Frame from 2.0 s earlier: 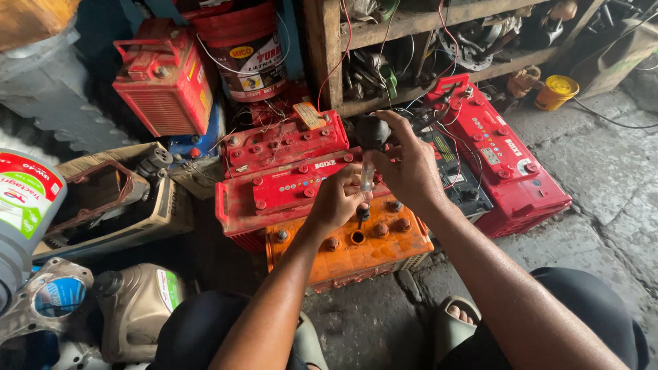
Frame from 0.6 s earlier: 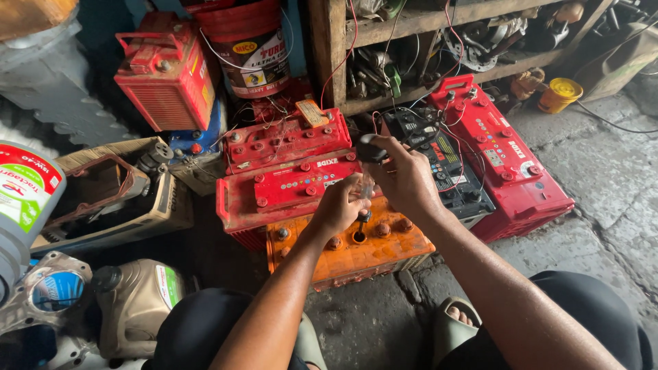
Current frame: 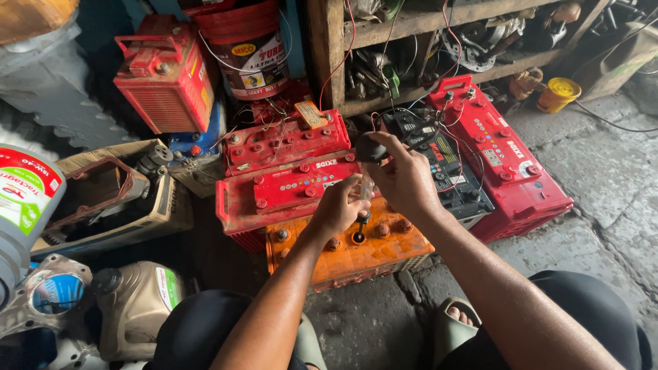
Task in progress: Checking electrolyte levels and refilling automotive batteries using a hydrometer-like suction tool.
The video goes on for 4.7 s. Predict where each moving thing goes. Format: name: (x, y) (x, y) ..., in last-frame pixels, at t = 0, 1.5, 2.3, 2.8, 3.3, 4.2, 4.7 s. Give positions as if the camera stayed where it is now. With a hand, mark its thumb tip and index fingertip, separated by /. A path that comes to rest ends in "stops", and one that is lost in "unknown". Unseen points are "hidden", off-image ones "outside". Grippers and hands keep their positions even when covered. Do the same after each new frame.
battery hydrometer with black rubber bulb: (367, 183) (367, 185) (415, 171) (421, 155) (408, 149) (402, 152) (400, 155)
left hand: (367, 202)/(369, 185) (366, 203)/(369, 188) (364, 220)/(373, 208) (339, 229)/(342, 223) (346, 243)/(340, 238) (341, 235)/(334, 238) (339, 247)/(335, 246)
right hand: (370, 167)/(373, 133) (369, 169)/(371, 141) (410, 157)/(426, 112) (421, 137)/(442, 91) (399, 123)/(419, 71) (393, 130)/(415, 76) (391, 130)/(409, 78)

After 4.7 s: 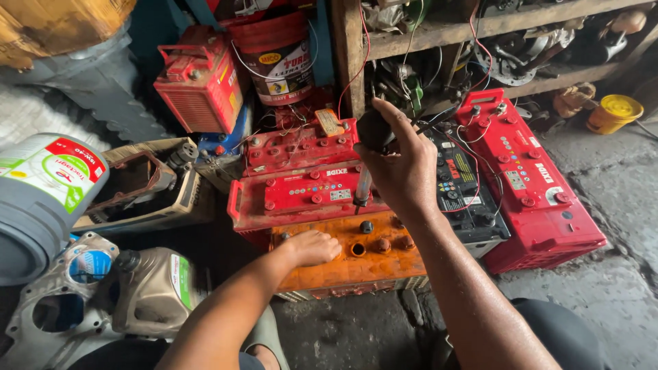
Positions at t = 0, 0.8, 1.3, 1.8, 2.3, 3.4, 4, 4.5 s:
battery hydrometer with black rubber bulb: (367, 170) (360, 170) (363, 167) (363, 171) (360, 173) (321, 214) (331, 218) (329, 218)
left hand: (331, 253)/(327, 251) (334, 232)/(335, 236) (333, 253)/(335, 253) (335, 240)/(327, 239) (329, 253)/(324, 247) (282, 232)/(279, 220) stops
right hand: (362, 145)/(376, 97) (356, 150)/(370, 104) (361, 147)/(376, 100) (356, 150)/(373, 104) (353, 152)/(367, 105) (313, 201)/(316, 178) (329, 203)/(334, 194) (324, 202)/(334, 184)

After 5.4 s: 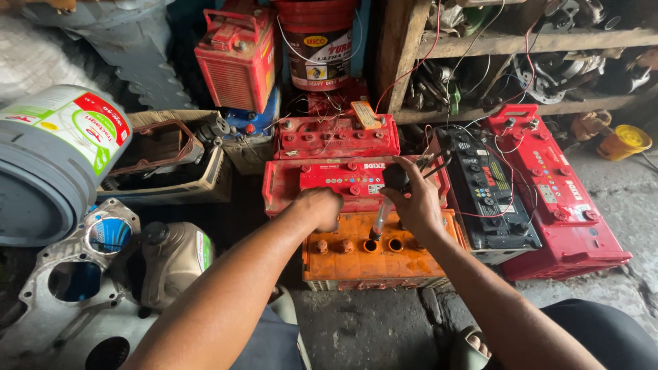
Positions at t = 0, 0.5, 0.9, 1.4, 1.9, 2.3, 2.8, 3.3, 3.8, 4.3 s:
battery hydrometer with black rubber bulb: (386, 206) (391, 200) (390, 201) (392, 199) (404, 197) (405, 195) (403, 189) (397, 178) (398, 165) (396, 167)
left hand: (330, 226)/(328, 213) (332, 227)/(329, 214) (330, 226)/(328, 215) (331, 228)/(328, 214) (339, 227)/(334, 221) (349, 223)/(348, 218) (361, 216)/(368, 201) (398, 191)/(395, 185) (401, 177)/(403, 178) (398, 178)/(400, 179)
right hand: (383, 192)/(396, 157) (387, 185)/(400, 151) (385, 188)/(400, 153) (388, 187)/(404, 152) (410, 174)/(426, 146) (406, 176)/(423, 147) (402, 173)/(418, 139) (401, 164)/(422, 112) (437, 195)/(483, 149) (432, 194)/(504, 152)

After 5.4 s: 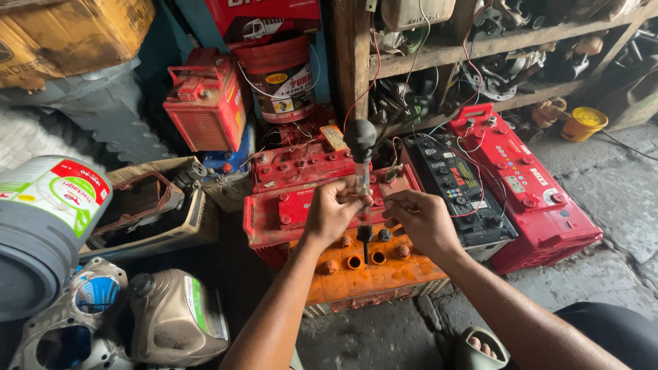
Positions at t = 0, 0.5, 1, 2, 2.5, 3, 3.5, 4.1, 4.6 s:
battery hydrometer with black rubber bulb: (363, 183) (365, 185) (359, 189) (364, 204) (366, 220) stops
left hand: (368, 198)/(368, 190) (372, 201)/(366, 187) (365, 198)/(363, 192) (365, 217)/(372, 208) (366, 235)/(374, 230) (369, 233)/(372, 233) (369, 232)/(369, 234) (370, 231)/(371, 233) (368, 231)/(366, 233)
right hand: (390, 205)/(385, 202) (391, 205)/(386, 203) (389, 208)/(384, 204) (391, 182)/(383, 169) (387, 185)/(369, 180) (382, 188)/(370, 182) (380, 190)/(373, 183) (381, 181)/(368, 179) (381, 189)/(373, 181)

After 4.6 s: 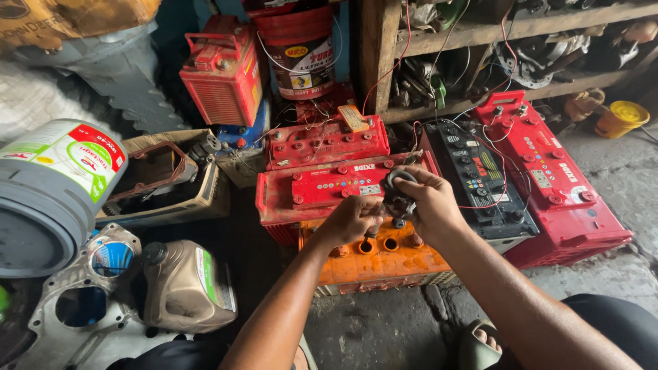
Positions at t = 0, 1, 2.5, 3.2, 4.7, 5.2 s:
battery hydrometer with black rubber bulb: (385, 209) (402, 198) (418, 195) (375, 210) (342, 216) (343, 216)
orange battery cell cap: (342, 250) (337, 246) (391, 245) stops
left hand: (382, 218)/(379, 220) (339, 246)/(337, 242) (378, 253)/(368, 237) (370, 227)/(367, 209) (343, 221)/(339, 214) (343, 219)/(341, 216)
right hand: (401, 176)/(393, 168) (423, 161)/(407, 157) (460, 151)/(445, 150) (382, 173)/(373, 170) (348, 177)/(339, 172) (342, 170)/(337, 170)

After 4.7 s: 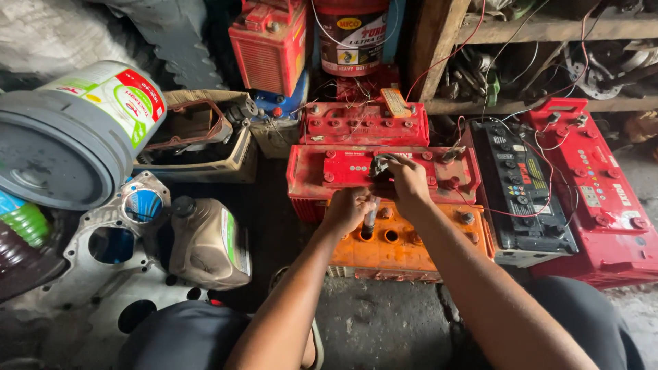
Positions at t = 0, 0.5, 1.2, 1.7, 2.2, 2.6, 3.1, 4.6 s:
battery hydrometer with black rubber bulb: (373, 200) (374, 200) (376, 196) (379, 193) (383, 195) (382, 195) (382, 192) (374, 150)
left hand: (373, 205)/(370, 198) (373, 204)/(371, 201) (381, 212)/(368, 197) (381, 204)/(377, 189) (382, 204)/(381, 188) (383, 205)/(382, 192) (382, 202)/(382, 189) (380, 171)/(375, 136)
right hand: (388, 160)/(379, 155) (383, 152)/(377, 152) (386, 145)/(377, 157) (394, 144)/(387, 145) (394, 157)/(384, 151) (396, 158)/(386, 151) (401, 155)/(389, 147) (401, 235)/(406, 198)

